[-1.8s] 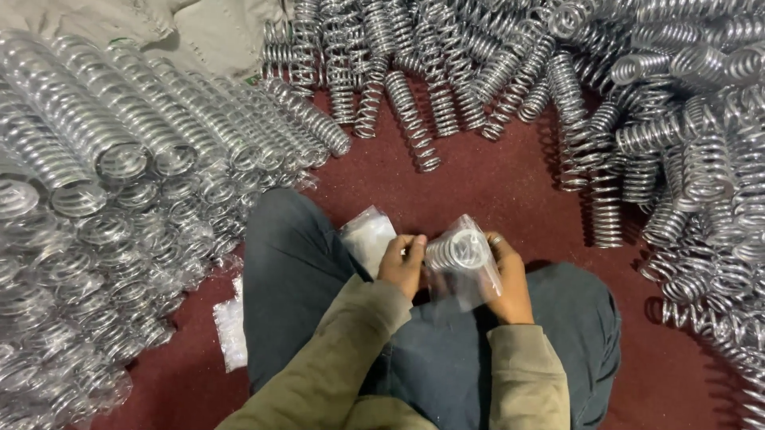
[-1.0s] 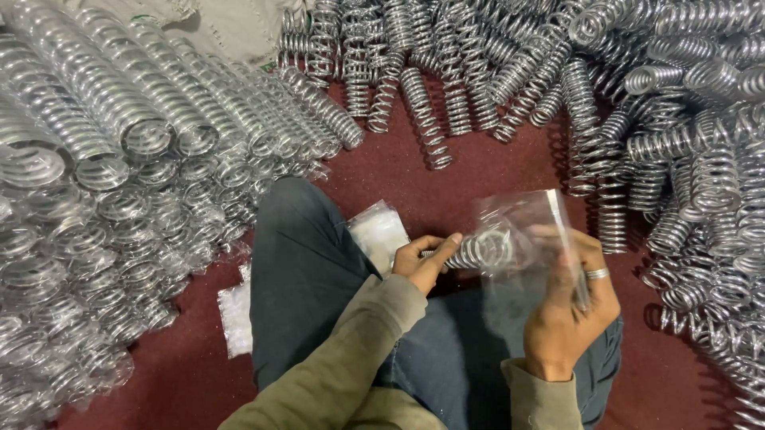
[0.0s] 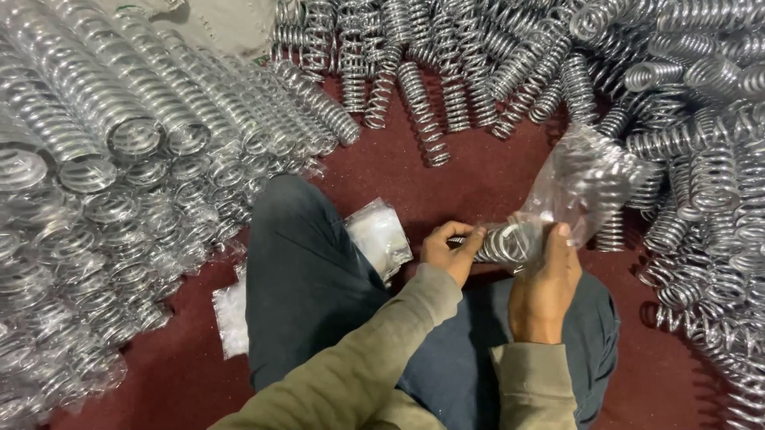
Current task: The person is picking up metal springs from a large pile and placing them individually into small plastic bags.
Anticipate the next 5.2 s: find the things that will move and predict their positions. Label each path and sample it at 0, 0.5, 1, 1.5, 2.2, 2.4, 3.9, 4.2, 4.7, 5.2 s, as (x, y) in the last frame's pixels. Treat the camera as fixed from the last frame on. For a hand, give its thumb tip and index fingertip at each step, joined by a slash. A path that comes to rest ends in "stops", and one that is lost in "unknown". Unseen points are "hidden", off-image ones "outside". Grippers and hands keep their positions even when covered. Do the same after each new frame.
chrome coil spring: (494, 244) (490, 240) (494, 239) (497, 239) (497, 239) (490, 241) (463, 260) (463, 305) (419, 292) (5, 67)
clear plastic bag: (571, 197) (573, 199) (488, 290) (406, 340) (458, 278) (448, 214) (463, 258) (463, 305) (420, 291) (8, 68)
left hand: (480, 230)/(475, 232) (455, 239)/(458, 246) (479, 225)/(480, 230) (488, 287)/(493, 290) (489, 214)/(490, 227) (471, 217)/(463, 227) (457, 287)/(456, 240) (488, 302)/(489, 304) (442, 309)/(443, 284) (138, 192)/(91, 103)
right hand: (564, 226)/(536, 219) (609, 218)/(573, 220) (658, 321)/(675, 312) (533, 324)/(535, 330) (533, 231)/(526, 235) (513, 231)/(500, 233) (482, 248)/(473, 237) (460, 308)/(465, 305) (453, 309)/(472, 283) (459, 323)/(460, 310)

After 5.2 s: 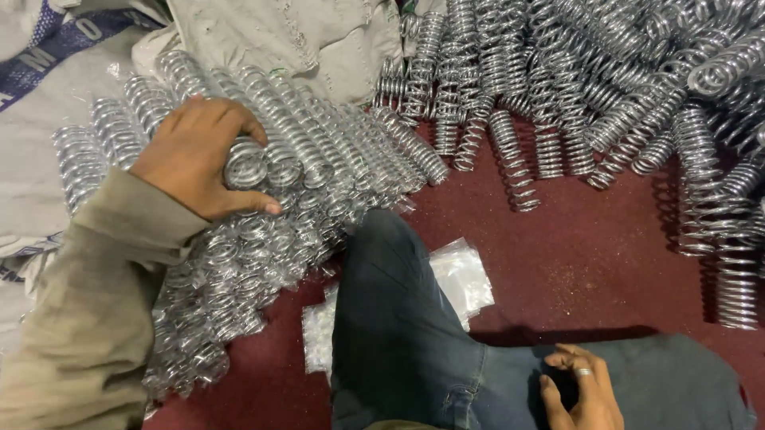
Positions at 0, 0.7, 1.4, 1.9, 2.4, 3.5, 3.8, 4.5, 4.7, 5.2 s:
chrome coil spring: (514, 160) (510, 168) (532, 299) (550, 305) (560, 309) (560, 309) (560, 309) (544, 307) (546, 309) (524, 318)
clear plastic bag: hidden hidden (452, 257) (509, 248) (525, 404) outside (509, 394) (539, 306) (546, 296) (520, 318)
left hand: (280, 214)/(260, 143) (447, 263)/(435, 248) (439, 236)/(442, 231) (495, 218)/(506, 210) (530, 352)/(544, 343) (562, 380)/(565, 392) (530, 315)/(529, 343) (512, 291)/(507, 295) (511, 288)/(501, 293) (528, 336)/(527, 298)
right hand: (545, 376)/(547, 362) (509, 245)/(511, 222) (524, 281)/(543, 265) (536, 291)/(560, 281) (600, 344)/(588, 355) (610, 384)/(606, 390) (571, 368)/(562, 366) (545, 314)/(549, 305) (551, 313)/(553, 299) (538, 326)/(534, 306)

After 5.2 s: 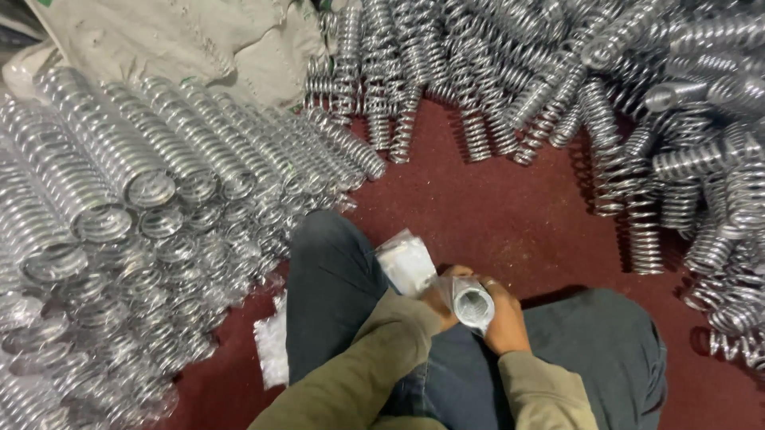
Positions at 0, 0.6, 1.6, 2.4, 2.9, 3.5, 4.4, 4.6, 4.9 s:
chrome coil spring: (466, 301) (480, 279) (457, 299) (471, 308) (468, 304) (467, 316) outside outside outside
clear plastic bag: (464, 301) (480, 278) (459, 298) (478, 311) (470, 304) (468, 316) outside outside outside
left hand: (471, 317)/(467, 282) (471, 298)/(467, 264) (463, 264)/(474, 278) (479, 274)/(499, 287) (476, 291)/(515, 305) (479, 304)/(488, 313) outside (8, 179)/outside unknown
right hand: (480, 306)/(475, 287) (516, 242)/(502, 239) (484, 331)/(483, 309) (492, 309)/(493, 305) (485, 328)/(503, 294) (491, 346)/(496, 332) (441, 371)/(444, 350) (441, 372)/(441, 352) (515, 316)/(518, 294)

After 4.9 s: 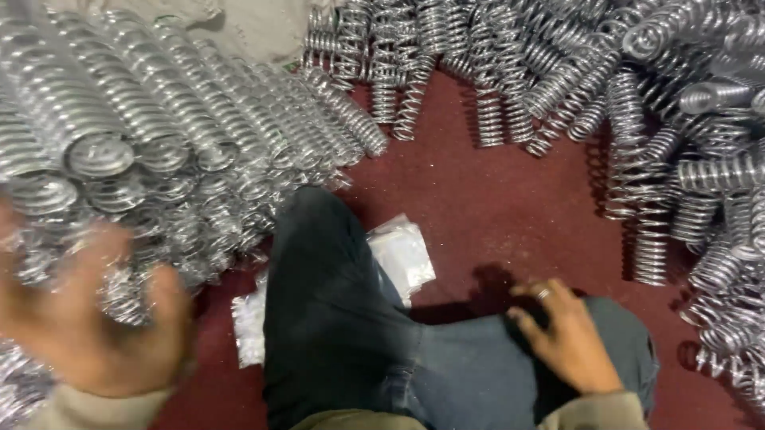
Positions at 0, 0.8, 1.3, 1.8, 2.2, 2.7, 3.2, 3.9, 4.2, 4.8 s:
chrome coil spring: (651, 242) (607, 235) (493, 269) (504, 277) (504, 277) (504, 277) (502, 255) (498, 259) (496, 257) (493, 273)
clear plastic bag: hidden hidden (394, 222) (465, 385) (461, 426) (503, 341) (513, 271) (499, 271) (497, 261) (496, 273)
right hand: (516, 313)/(522, 291) (584, 239)/(600, 243) (458, 278)/(478, 251) (508, 334)/(505, 336) (517, 355)/(515, 361) (536, 286)/(536, 294) (537, 238)/(526, 252) (506, 254)/(505, 250) (496, 257)/(502, 249) (489, 291)/(491, 267)

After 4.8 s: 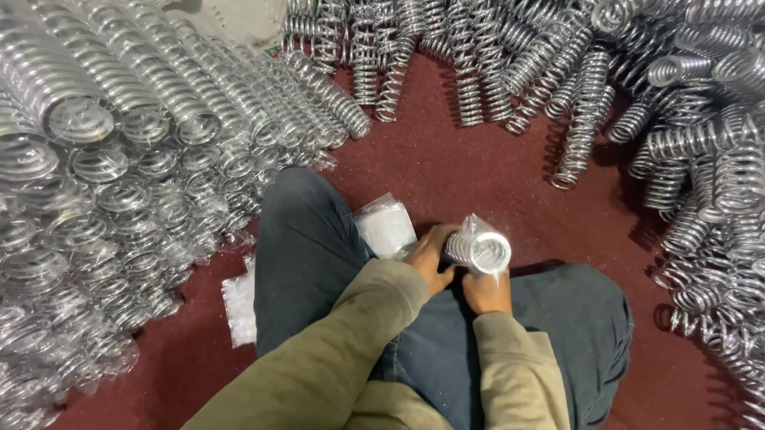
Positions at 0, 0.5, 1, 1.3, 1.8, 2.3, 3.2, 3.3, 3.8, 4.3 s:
chrome coil spring: (476, 250) (454, 226) (464, 231) (450, 248) (434, 280) (399, 295) outside outside hidden hidden
clear plastic bag: (478, 247) (452, 224) (467, 231) (451, 248) (433, 280) (400, 301) outside outside hidden hidden
chrome coil spring: (582, 118) (582, 118) (582, 118) (582, 118) (582, 118) (582, 118) (582, 118) (582, 118) (582, 118) (500, 211)
left hand: (449, 267)/(455, 231) (462, 276)/(445, 225) (462, 216)/(474, 202) (448, 228)/(456, 229) (438, 282)/(449, 267) (434, 265)/(425, 270) (78, 128)/(20, 56) (72, 124)/(19, 71) (376, 258)/(372, 242) (370, 217)/(371, 210)
right hand: (474, 270)/(475, 247) (456, 277)/(474, 233) (491, 233)/(502, 205) (484, 248)/(486, 225) (454, 269)/(458, 265) (409, 328)/(414, 308) (438, 326)/(437, 312) (450, 318)/(447, 299) (549, 170)/(574, 143) (461, 270)/(487, 233)

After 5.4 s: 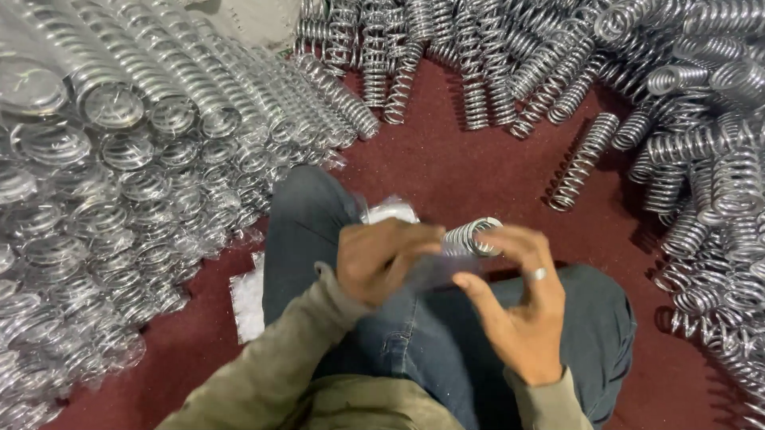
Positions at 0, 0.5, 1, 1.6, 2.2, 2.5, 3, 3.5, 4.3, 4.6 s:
chrome coil spring: (466, 240) (466, 240) (466, 240) (470, 241) (475, 257) (476, 215) (465, 264) (475, 285) outside outside
clear plastic bag: (440, 268) (454, 347) (418, 314) (459, 259) (475, 258) (481, 205) (464, 263) (475, 285) outside outside
clear plastic bag: hidden hidden hidden (430, 350) (430, 350) (430, 350) (430, 350) (430, 350) (412, 339) (416, 336)
left hand: (433, 246)/(439, 230) (480, 311)/(481, 306) (444, 245)/(450, 268) (438, 232)/(437, 235) (452, 261)/(457, 231) (465, 254)/(447, 225) (485, 267)/(498, 243) (495, 335)/(484, 267) outside outside
right hand: (464, 269)/(490, 241) (497, 297)/(493, 299) (481, 284)/(475, 290) (470, 240)/(472, 238) (464, 276)/(481, 261) (444, 274)/(465, 240) (469, 263)/(465, 261) (505, 304)/(490, 273) (420, 345)/(423, 299) (440, 329)/(436, 295)

